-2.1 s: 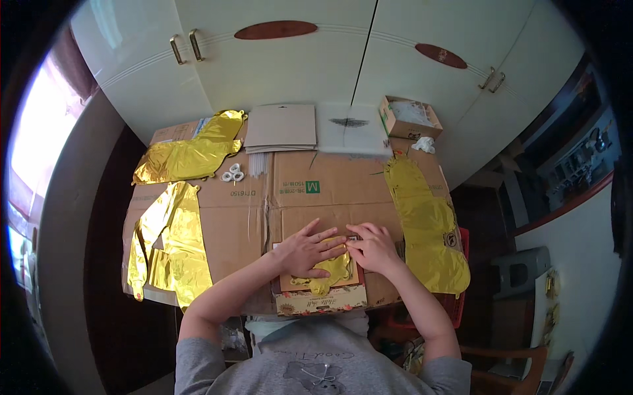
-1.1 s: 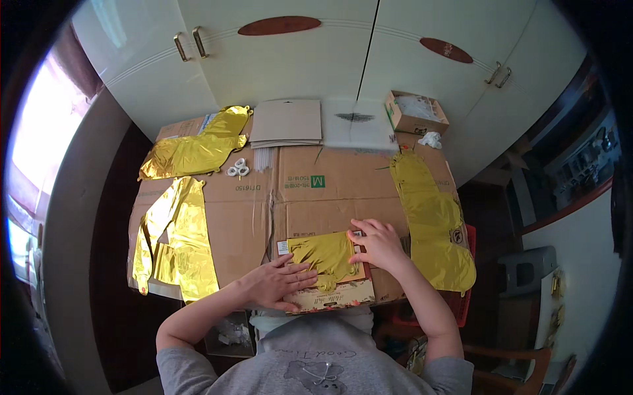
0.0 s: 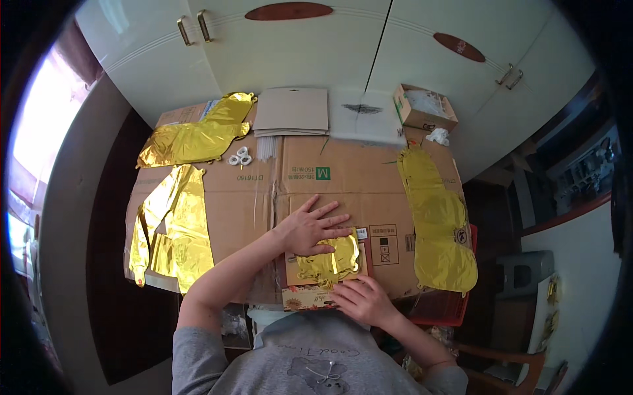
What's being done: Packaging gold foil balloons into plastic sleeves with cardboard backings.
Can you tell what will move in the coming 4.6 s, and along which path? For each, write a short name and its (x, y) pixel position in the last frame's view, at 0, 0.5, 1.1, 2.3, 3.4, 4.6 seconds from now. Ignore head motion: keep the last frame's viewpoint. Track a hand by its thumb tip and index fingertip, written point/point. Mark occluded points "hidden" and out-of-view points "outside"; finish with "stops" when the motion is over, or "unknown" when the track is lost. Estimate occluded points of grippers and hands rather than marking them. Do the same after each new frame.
folded gold foil balloon: (327, 257) (327, 259) (327, 261) (325, 262) (325, 286) (442, 239)
FALL printed cardboard backing card: (326, 275) (344, 295) (411, 233) (409, 232) (409, 232) (357, 273)
right hand: (342, 306)/(335, 294) (373, 318)/(367, 312) (423, 269)/(420, 259) (332, 267)/(330, 262) (331, 309)/(325, 298) (453, 251)/(456, 236)

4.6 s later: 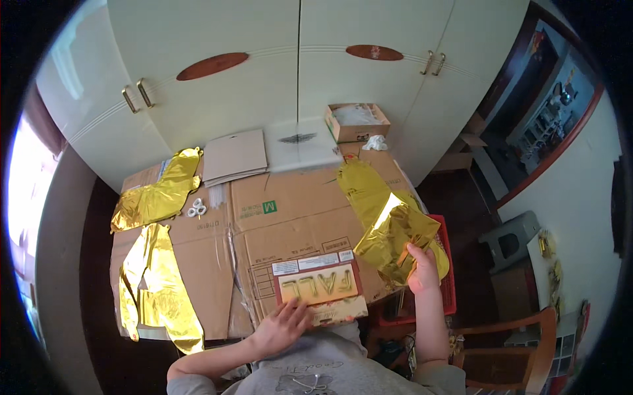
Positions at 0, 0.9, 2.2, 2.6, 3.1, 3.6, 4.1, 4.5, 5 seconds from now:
folded gold foil balloon: (396, 237) (316, 261) (294, 267) (285, 299) (285, 301) (242, 270) (234, 285) (243, 292) (238, 272)
FALL printed cardboard backing card: (318, 288) (274, 258) (284, 256) (281, 287) (281, 290) (242, 262) (236, 278) (244, 286) (239, 266)
clear plastic sleeve with warning text: hidden hidden hidden hidden hidden hidden (302, 144) (299, 147) (312, 200)
left hand: (300, 330)/(307, 310) (250, 278)/(254, 268) (278, 288)/(273, 273) (260, 300)/(267, 289) (256, 303)/(263, 293) (236, 301)/(238, 282) (230, 308)/(229, 293) (238, 314)/(239, 301) (236, 293)/(234, 279)
right hand: (410, 245)/(410, 231) (330, 265)/(326, 254) (307, 275)/(314, 262) (327, 264)/(325, 241) (307, 282)/(305, 262) (272, 262)/(276, 245) (316, 171)/(314, 162) (315, 162)/(317, 160) (303, 233)/(305, 223)

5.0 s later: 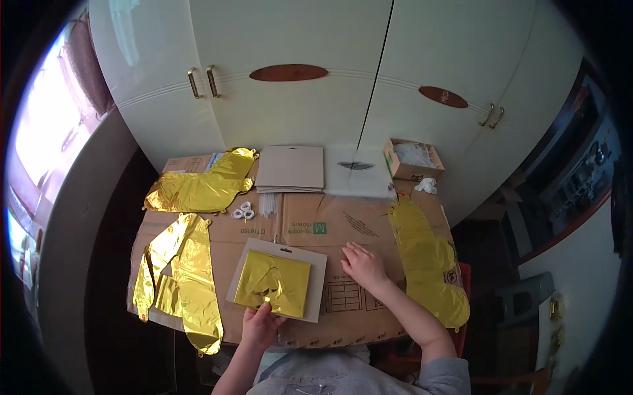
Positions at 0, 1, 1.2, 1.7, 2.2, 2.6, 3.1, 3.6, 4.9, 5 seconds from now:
folded gold foil balloon: (273, 283) (308, 292) (305, 292) (306, 291) (305, 288) (304, 285) (304, 282) (308, 272) (314, 264) (314, 265)
FALL printed cardboard backing card: (278, 279) (309, 286) (307, 286) (308, 285) (306, 283) (305, 279) (309, 275) (310, 268) (315, 262) (315, 263)
clear plastic sleeve with warning text: (360, 229) (351, 233) (348, 232) (335, 236) (330, 235) (325, 233) (321, 243) (316, 252) (317, 260) (316, 261)
left hand: (267, 303)/(266, 290) (297, 309)/(303, 300) (296, 309)/(302, 299) (296, 304)/(303, 296) (296, 303)/(301, 294) (295, 300)/(301, 291) (299, 297)/(303, 287) (300, 288)/(303, 283) (308, 292)/(315, 290) (307, 295)/(315, 292)
right hand: (344, 259)/(347, 250) (338, 254)/(338, 252) (336, 255)/(337, 254) (330, 260)/(331, 258) (329, 257)/(328, 257) (316, 252)/(317, 252) (320, 262)/(320, 261) (312, 280)/(313, 277) (311, 297)/(311, 296) (313, 297)/(313, 295)

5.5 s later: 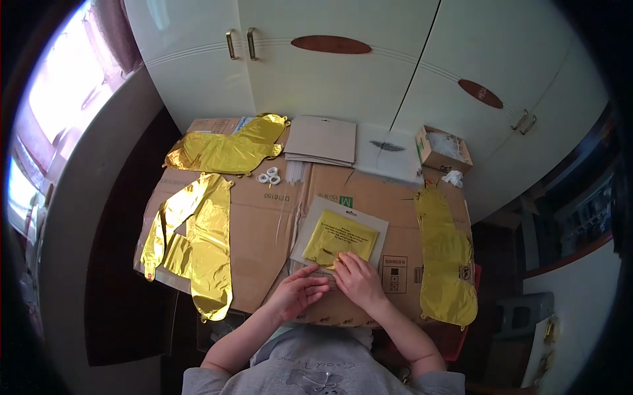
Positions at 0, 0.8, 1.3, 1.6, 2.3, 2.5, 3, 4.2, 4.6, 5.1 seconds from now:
folded gold foil balloon: (340, 240) (354, 236) (361, 220) (361, 217) (350, 219) (354, 222) (348, 228) (351, 238) stops
FALL printed cardboard backing card: (340, 237) (352, 233) (360, 224) (360, 222) (352, 223) (354, 227) (348, 228) (350, 235) stops
clear plastic sleeve with warning text: (340, 238) (352, 234) (360, 223) (360, 220) (352, 222) (354, 226) (348, 228) (350, 235) stops
small white ribbon roll: (274, 180) (274, 180) (274, 180) (276, 180) (329, 222) (349, 238) hidden hidden hidden hidden
thin clear plastic straw: hidden hidden hidden hidden hidden hidden hidden (295, 178) (288, 193) (305, 276)
left hand: (311, 278)/(317, 266) (328, 269)/(335, 258) (265, 192)/(265, 188) (275, 185)/(274, 183) (340, 244)/(340, 241) (341, 266)/(340, 256) (359, 285)/(343, 253) (295, 186)/(287, 185) (284, 206)/(277, 207) (295, 291)/(289, 290)
right hand: (339, 275)/(340, 264) (356, 267)/(352, 256) (379, 240)/(379, 240) (377, 239)/(372, 233) (364, 244)/(363, 241) (364, 247)/(365, 246) (355, 261)/(353, 253) (329, 268)/(330, 244) (329, 270)/(332, 249) (337, 265)/(336, 258)

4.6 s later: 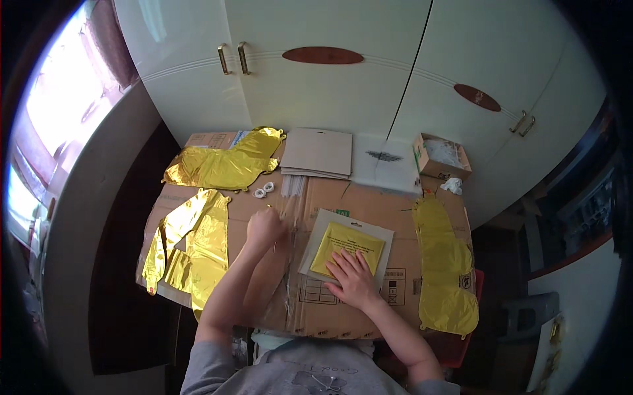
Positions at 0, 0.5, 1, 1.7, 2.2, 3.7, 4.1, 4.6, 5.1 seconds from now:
folded gold foil balloon: (347, 252) (346, 252) (346, 252) (351, 260) (351, 261) (340, 303) stops
FALL printed cardboard backing card: (347, 249) (345, 250) (347, 249) (349, 256) (350, 257) (339, 300) stops
clear plastic sleeve with warning text: (347, 249) (345, 250) (347, 249) (350, 257) (350, 258) (339, 300) stops
thin clear plastic straw: (285, 208) (303, 290) (306, 272) hidden hidden hidden hidden hidden hidden
left hand: (281, 221)/(275, 222) (294, 305)/(288, 304) (304, 275)/(297, 277) (302, 294)/(309, 285) (303, 299)/(310, 285) (292, 341)/(296, 331) (291, 338)/(294, 336) (292, 334)/(292, 334) (293, 330)/(291, 332)
right hand: (327, 284)/(329, 263) (334, 279)/(334, 272) (333, 279)/(333, 272) (321, 305)/(322, 298) (316, 301)/(317, 300) (373, 351)/(379, 330) (365, 347)/(376, 338) (369, 340)/(375, 339) (368, 336)/(376, 343)

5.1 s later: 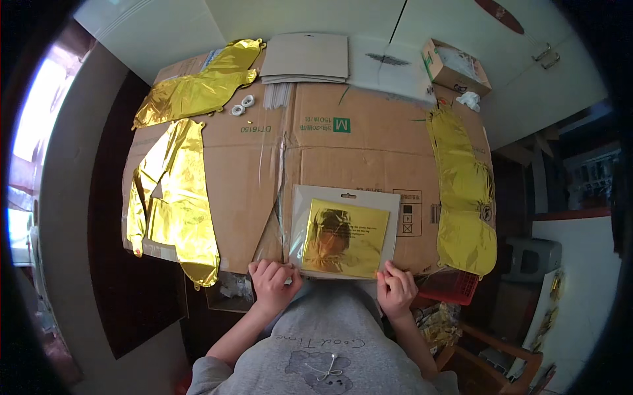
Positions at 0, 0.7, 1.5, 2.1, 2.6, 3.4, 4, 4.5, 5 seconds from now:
folded gold foil balloon: (345, 238) (353, 246) (352, 240) (352, 241) (357, 244) (351, 224) (349, 190) (338, 203) (335, 216)
FALL printed cardboard backing card: (345, 233) (353, 241) (353, 235) (353, 236) (358, 238) (351, 219) (348, 186) (338, 196) (338, 210)
clear plastic sleeve with warning text: (345, 233) (353, 241) (353, 235) (353, 236) (358, 238) (351, 220) (348, 187) (338, 198) (338, 211)
left hand: (293, 270)/(290, 273) (309, 288)/(313, 270) (329, 291)/(346, 270) (299, 260)/(288, 234) (306, 249)/(295, 228) (289, 238)/(288, 220) (290, 207)/(291, 190) (285, 212)/(285, 197) (300, 196)/(299, 188)
right hand: (379, 272)/(388, 282) (392, 279)/(398, 273) (358, 286)/(357, 273) (391, 282)/(401, 274) (385, 277)/(382, 273) (404, 237)/(404, 229) (401, 199)/(401, 194) (390, 203)/(392, 192) (368, 212)/(371, 202)

